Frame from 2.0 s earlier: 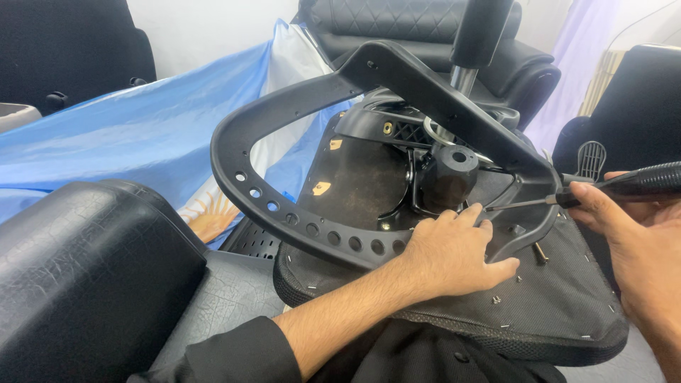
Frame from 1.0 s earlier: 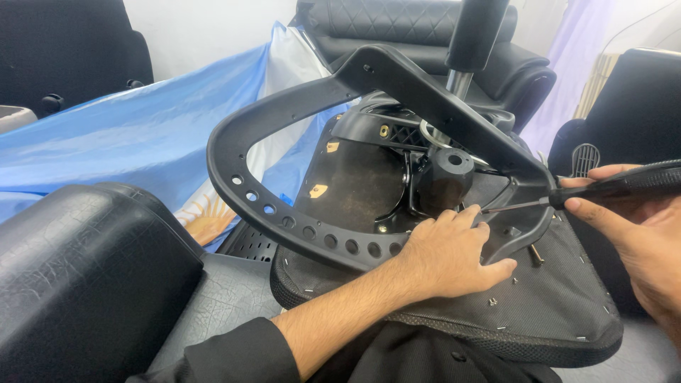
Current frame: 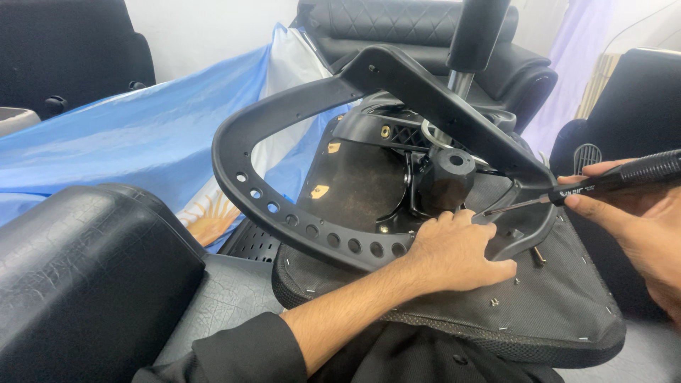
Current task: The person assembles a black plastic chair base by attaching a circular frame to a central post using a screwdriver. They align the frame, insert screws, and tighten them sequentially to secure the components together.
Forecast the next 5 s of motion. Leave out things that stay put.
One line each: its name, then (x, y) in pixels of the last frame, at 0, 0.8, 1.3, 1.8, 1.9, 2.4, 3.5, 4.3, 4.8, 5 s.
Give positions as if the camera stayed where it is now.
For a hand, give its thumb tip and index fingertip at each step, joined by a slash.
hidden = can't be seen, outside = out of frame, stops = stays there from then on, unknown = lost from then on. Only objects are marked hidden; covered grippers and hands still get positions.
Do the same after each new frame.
right hand: (574, 202)/(588, 174) (566, 201)/(583, 185) (572, 199)/(588, 178) (566, 201)/(578, 188) (565, 203)/(583, 182) (570, 198)/(580, 197) (565, 201)/(575, 192) (567, 200)/(579, 188) (565, 209)/(582, 195) (569, 210)/(584, 189)

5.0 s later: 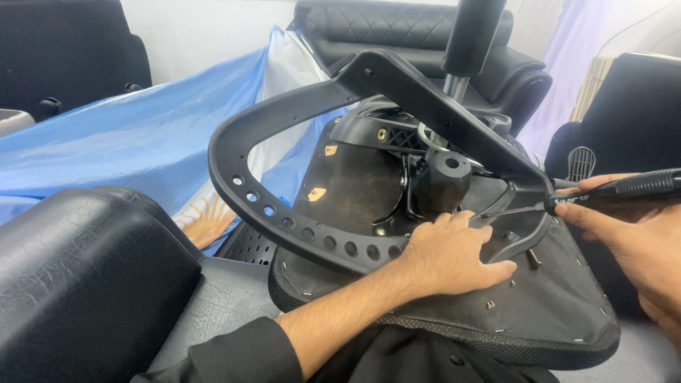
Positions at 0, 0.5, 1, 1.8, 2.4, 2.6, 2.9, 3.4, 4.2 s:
right hand: (564, 211)/(578, 190) (558, 205)/(570, 208) (560, 220)/(557, 200) (562, 220)/(569, 200) (560, 216)/(570, 213) (563, 221)/(561, 208) (561, 207)/(573, 218) (566, 222)/(570, 208) (568, 223)/(567, 210)

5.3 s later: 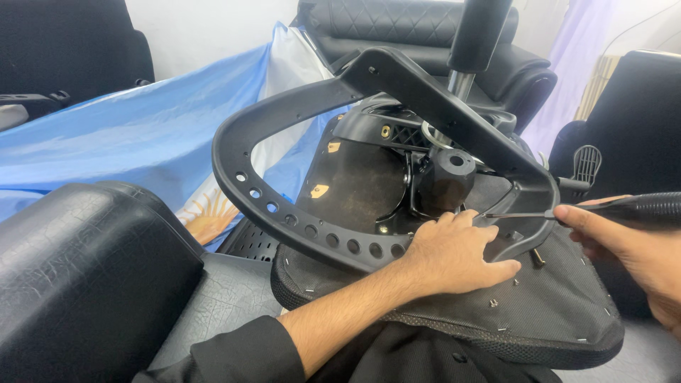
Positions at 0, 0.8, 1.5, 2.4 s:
right hand: (560, 215)/(567, 220) (565, 215)/(568, 211) (571, 218)/(585, 209) (578, 214)/(582, 214)

